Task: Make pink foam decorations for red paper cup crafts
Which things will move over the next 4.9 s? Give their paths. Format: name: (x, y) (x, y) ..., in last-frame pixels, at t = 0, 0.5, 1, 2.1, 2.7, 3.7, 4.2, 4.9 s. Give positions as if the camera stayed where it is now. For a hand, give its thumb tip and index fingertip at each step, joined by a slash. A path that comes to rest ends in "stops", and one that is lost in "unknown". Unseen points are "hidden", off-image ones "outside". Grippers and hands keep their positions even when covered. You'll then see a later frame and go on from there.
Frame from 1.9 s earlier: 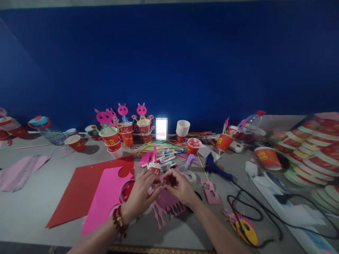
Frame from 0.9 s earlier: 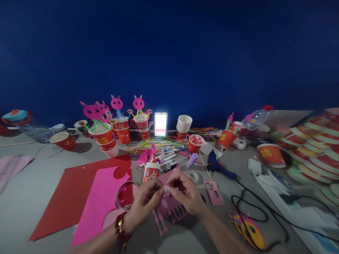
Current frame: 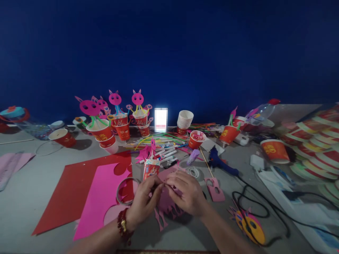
red paper cup with pink foam creature: (151, 169) (151, 169) (151, 169) (151, 169) (151, 169) (151, 169) (152, 174) (168, 184)
small pink foam paw with teal mark: (164, 183) (163, 183) (163, 183) (163, 184) (165, 184) (167, 186) (174, 171) (177, 180)
left hand: (161, 185)/(161, 192) (161, 185)/(160, 192) (161, 185)/(161, 192) (160, 181)/(159, 188) (163, 182)/(161, 188) (162, 182)/(160, 186) (156, 167)/(146, 153) (169, 185)/(158, 157)
right hand: (168, 185)/(165, 187) (167, 186)/(163, 187) (168, 186)/(164, 188) (171, 186)/(166, 185) (167, 182)/(170, 184) (167, 183)/(173, 184) (177, 171)/(178, 175) (183, 178)/(182, 182)

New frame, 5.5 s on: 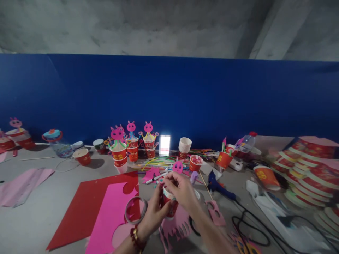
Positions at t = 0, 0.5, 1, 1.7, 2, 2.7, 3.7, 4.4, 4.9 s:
red paper cup with pink foam creature: (170, 202) (168, 201) (168, 201) (167, 200) (168, 200) (167, 200) (166, 199) (164, 193) (165, 194)
left hand: (172, 200)/(166, 181) (171, 199)/(167, 179) (171, 199)/(166, 178) (170, 199)/(165, 178) (173, 201)/(168, 178) (173, 201)/(168, 179) (171, 200)/(166, 178) (161, 192)/(156, 176) (152, 182)/(153, 178)
right hand: (163, 179)/(164, 183) (161, 177)/(161, 182) (162, 179)/(162, 179) (166, 178)/(163, 170) (163, 182)/(158, 171) (163, 182)/(157, 168) (163, 181)/(159, 165) (169, 199)/(171, 177) (163, 203)/(166, 185)

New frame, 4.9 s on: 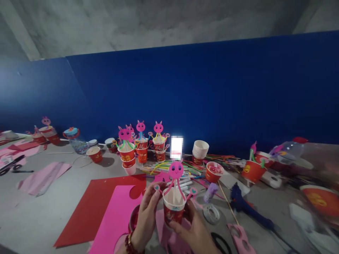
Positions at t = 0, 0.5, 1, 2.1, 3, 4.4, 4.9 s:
red paper cup with pink foam creature: (174, 208) (172, 209) (171, 209) (171, 208) (167, 208) (160, 207) (161, 208)
small pink foam paw with teal mark: (157, 188) (159, 188) (154, 190) (154, 187) hidden (177, 178) (178, 180)
blue hot glue gun: (247, 207) (247, 207) (247, 207) (247, 207) (241, 203) (209, 210) (208, 208)
left hand: (158, 191)/(160, 185) (155, 190)/(155, 189) (154, 190)/(155, 189) (172, 210)/(168, 194) (160, 198)/(167, 197) (153, 199)/(168, 205) (153, 200)/(170, 203)
right hand: (171, 219)/(175, 196) (170, 223)/(175, 197) (169, 222)/(174, 197) (172, 221)/(176, 201) (255, 213)/(244, 200) (202, 214)/(203, 208) (202, 213)/(203, 207)

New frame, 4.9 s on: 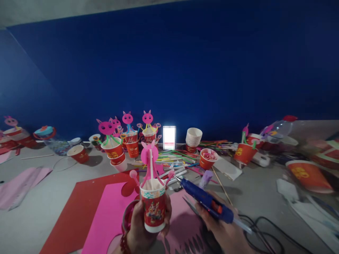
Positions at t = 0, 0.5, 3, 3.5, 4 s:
red paper cup with pink foam creature: (154, 207) (153, 207) (173, 220) stops
blue hot glue gun: (206, 200) (206, 199) (205, 218) stops
left hand: (144, 199)/(163, 200) (143, 199)/(164, 207) (171, 217)/(178, 206) (171, 222)/(180, 206) (170, 221)/(178, 207)
right hand: (199, 207)/(200, 198) (199, 206)/(202, 197) (196, 220)/(195, 212) (196, 220)/(193, 216) (200, 224)/(199, 214)

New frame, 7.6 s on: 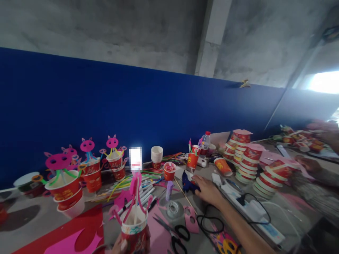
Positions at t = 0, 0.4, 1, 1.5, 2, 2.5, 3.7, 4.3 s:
red paper cup with pink foam creature: hidden (135, 236) (138, 240) (133, 225) (141, 224) (146, 225) (145, 223) (133, 218)
small pink foam paw with teal mark: hidden hidden hidden hidden (126, 199) (127, 205) (125, 208) (111, 203)
right hand: (198, 189)/(191, 179) (196, 192)/(191, 182) (201, 189)/(193, 179) (158, 232)/(154, 213) (147, 232)/(141, 218) (151, 233)/(144, 221) (150, 233)/(144, 218) (150, 222)/(146, 222)

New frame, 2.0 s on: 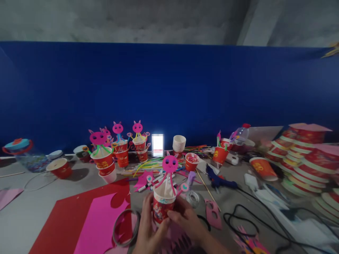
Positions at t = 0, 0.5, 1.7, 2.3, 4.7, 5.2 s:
red paper cup with pink foam creature: (164, 205) (168, 206) (167, 205) (156, 197) (64, 212) (64, 212)
small pink foam paw with teal mark: (149, 179) (150, 184) (148, 187) (137, 179) hidden hidden
left hand: (166, 215)/(155, 194) (170, 223)/(159, 195) (169, 221)/(160, 191) (157, 201)/(156, 187) (131, 217)/(136, 202) (192, 224)/(200, 222)
right hand: (168, 212)/(162, 199) (172, 215)/(165, 202) (170, 214)/(165, 199) (171, 205)/(167, 203) (235, 205)/(232, 206) (225, 205)/(223, 208)

